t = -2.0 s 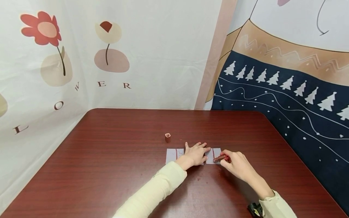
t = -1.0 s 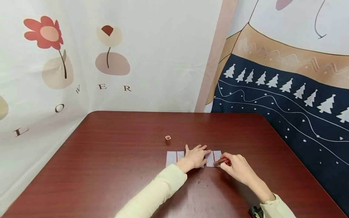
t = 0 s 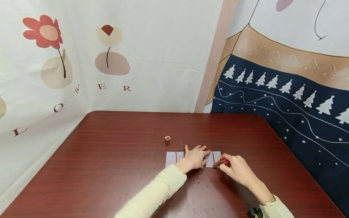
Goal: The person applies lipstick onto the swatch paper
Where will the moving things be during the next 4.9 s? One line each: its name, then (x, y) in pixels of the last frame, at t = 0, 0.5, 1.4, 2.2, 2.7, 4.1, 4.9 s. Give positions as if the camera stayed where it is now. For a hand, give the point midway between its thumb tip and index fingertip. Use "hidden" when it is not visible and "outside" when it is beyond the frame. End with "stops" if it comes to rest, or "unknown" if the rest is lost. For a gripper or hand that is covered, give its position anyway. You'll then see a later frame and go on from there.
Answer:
rose-gold lipstick tube: (220, 162) (221, 163) (220, 163) (224, 157) (225, 144) (210, 150) (209, 148)
right hand: (217, 164) (217, 164) (217, 165) (221, 156) (226, 146) (211, 152) (210, 153)

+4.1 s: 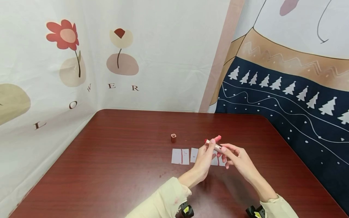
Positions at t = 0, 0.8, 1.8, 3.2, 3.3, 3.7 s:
right hand: (216, 148) (215, 149) (212, 154) (211, 157) (211, 157) unknown

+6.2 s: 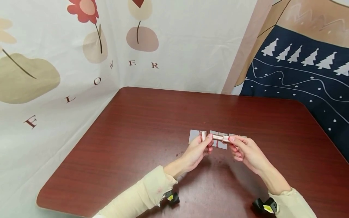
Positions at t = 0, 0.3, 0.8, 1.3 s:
left hand: (207, 138) (202, 134) (207, 135) unknown

